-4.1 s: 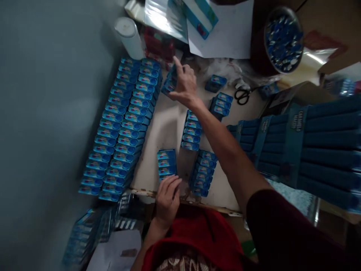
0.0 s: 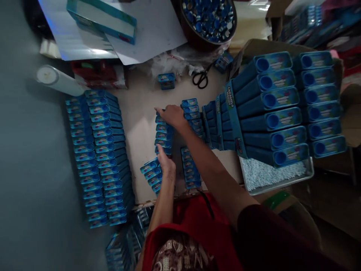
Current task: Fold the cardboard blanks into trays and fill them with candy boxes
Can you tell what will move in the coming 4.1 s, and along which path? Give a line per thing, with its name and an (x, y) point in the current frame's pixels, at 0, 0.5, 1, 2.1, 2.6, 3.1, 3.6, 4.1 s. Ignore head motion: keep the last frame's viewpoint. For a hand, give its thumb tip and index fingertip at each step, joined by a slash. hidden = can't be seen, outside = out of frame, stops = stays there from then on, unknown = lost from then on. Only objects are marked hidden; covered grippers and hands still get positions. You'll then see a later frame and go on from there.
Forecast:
teal tray of blue candy boxes: (181, 127) (192, 119) (202, 113) stops
teal tray of blue candy boxes: (191, 167) (191, 167) (191, 167) (194, 179) (203, 126) (205, 107) stops
teal tray of blue candy boxes: (152, 175) (152, 175) (152, 175) (152, 175) (152, 175) (152, 175) (158, 181) (157, 184)

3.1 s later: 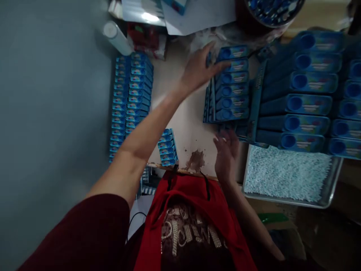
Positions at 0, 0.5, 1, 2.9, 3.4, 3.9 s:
teal tray of blue candy boxes: (168, 148) (166, 148) (167, 143) (168, 83) stops
teal cardboard tray with white inside: hidden hidden hidden outside outside (288, 174)
left hand: (173, 132)/(174, 143) (167, 155)/(173, 158) (157, 125)/(158, 121) unknown
right hand: (218, 140)/(224, 130) (155, 133)/(168, 133) (189, 158)/(194, 146) (338, 88)/outside outside (303, 192)/(311, 164)

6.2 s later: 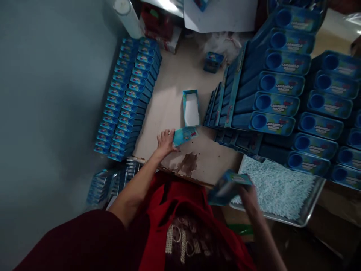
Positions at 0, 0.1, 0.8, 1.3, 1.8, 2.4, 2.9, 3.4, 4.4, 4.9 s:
teal cardboard tray with white inside: (191, 108) (191, 108) (184, 109) stops
teal cardboard tray with white inside: (184, 136) (182, 140) (152, 142) stops
teal cardboard tray with white inside: (226, 188) (204, 171) (176, 147) stops
teal cardboard tray with white inside: hidden hidden (199, 160) (199, 160) (199, 160) (199, 160) (199, 160) (199, 160) (196, 162) (184, 162)
bunch of blue candy boxes: hidden hidden (115, 152) (115, 152) (115, 152) (123, 149) (129, 148) (180, 165) (200, 155) (204, 151)
left hand: (176, 147)/(174, 130) (171, 154)/(170, 138) (146, 161)/(150, 163) (101, 151)/(86, 155) (116, 145)/(101, 142) (114, 149)/(112, 148) (143, 173)/(144, 170) (173, 151)/(176, 144) (189, 163)/(192, 151) (176, 165)/(178, 158)
right hand: (224, 170)/(224, 168) (215, 164)/(214, 164) (186, 111)/(193, 101) (122, 161)/(126, 146) (119, 156)/(118, 145) (126, 159)/(118, 150) (130, 156)/(121, 145) (176, 178)/(192, 157) (200, 163)/(203, 151) (189, 158)/(197, 143)

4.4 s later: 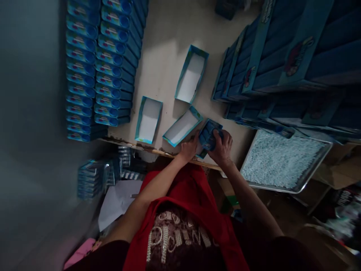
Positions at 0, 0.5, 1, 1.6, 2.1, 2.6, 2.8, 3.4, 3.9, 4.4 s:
teal cardboard tray with white inside: (204, 143) (194, 144) (194, 144) (194, 144) (205, 145) (209, 142) (208, 142) (209, 136) stops
bunch of blue candy boxes: (210, 134) (216, 129) stops
bunch of blue candy boxes: (109, 112) (109, 112) (111, 113) (104, 133) (203, 157) (206, 155) (202, 153) (205, 145) (204, 153) (204, 153)
left hand: (195, 145)/(197, 131) (183, 148)/(184, 140) (105, 111)/(104, 99) (100, 152)/(90, 140) (197, 171)/(199, 157) (203, 168)/(200, 150) (199, 166)/(194, 150) (202, 152)/(203, 139) (160, 143)/(156, 134) (131, 150)/(131, 144)
right hand: (210, 143)/(214, 129) (198, 138)/(208, 119) (109, 123)/(103, 102) (104, 142)/(102, 118) (200, 165)/(203, 156) (201, 162)/(202, 151) (198, 161)/(195, 151) (202, 154)/(204, 141) (152, 125)/(159, 100) (106, 100)/(100, 75)

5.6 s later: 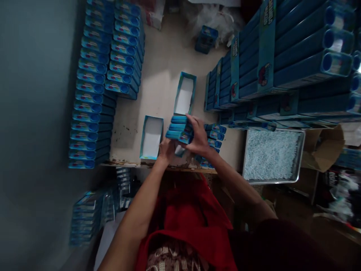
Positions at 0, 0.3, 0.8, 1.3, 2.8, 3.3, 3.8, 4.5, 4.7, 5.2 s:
teal cardboard tray with white inside: (180, 148) (185, 138) (188, 141) (188, 141) (190, 136) (188, 141) stops
bunch of blue candy boxes: (179, 129) (190, 129) stops
bunch of blue candy boxes: (120, 78) (120, 78) (120, 78) (119, 78) (188, 148) (189, 140) (188, 151) stops
bunch of blue candy boxes: (124, 49) (124, 49) (124, 49) (124, 49) (124, 49) (124, 49) (124, 49) (123, 51) (121, 48) (173, 69)
left hand: (174, 140)/(175, 136) (172, 141)/(174, 130) (178, 146)/(178, 137) (138, 153)/(138, 148) (186, 159)/(181, 147) (186, 143)/(182, 134) (133, 127)/(133, 119) (138, 124)/(137, 116) stops
right hand: (179, 140)/(184, 115) (190, 138)/(193, 117) (185, 137)/(186, 111) (113, 87)/(118, 60) (186, 159)/(183, 150) (187, 151)/(185, 137) (151, 88)/(156, 73) (121, 68)/(117, 38) (123, 69)/(115, 32) (172, 85)/(171, 58)

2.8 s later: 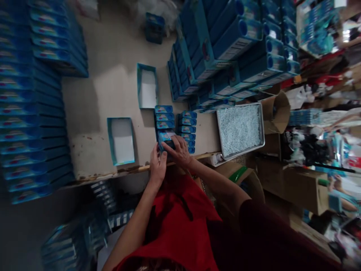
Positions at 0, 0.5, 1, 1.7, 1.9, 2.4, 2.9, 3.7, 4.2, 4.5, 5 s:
teal cardboard tray with white inside: (165, 128) (156, 129) stops
bunch of blue candy boxes: (166, 141) (164, 131) (159, 139) stops
bunch of blue candy boxes: (56, 45) (56, 45) (56, 45) (54, 45) (50, 41) (123, 61) (143, 71) (138, 66) (141, 63) stops
bunch of blue candy boxes: (44, 3) (44, 3) (44, 3) (44, 3) (44, 3) (44, 3) (44, 3) (44, 3) (53, 21) (114, 90) (144, 92)
left hand: (164, 151)/(158, 141) (161, 135)/(156, 128) (95, 132)/(94, 124) (103, 129)/(100, 121) stops
right hand: (167, 152)/(161, 144) (165, 143)/(159, 130) (99, 82)/(102, 65) (56, 66)/(37, 28) (60, 67)/(31, 20) (126, 76)/(115, 46) (150, 86)/(140, 59) (133, 80)/(128, 42) (34, 15)/outside (119, 104)/(102, 53) (144, 105)/(135, 84)

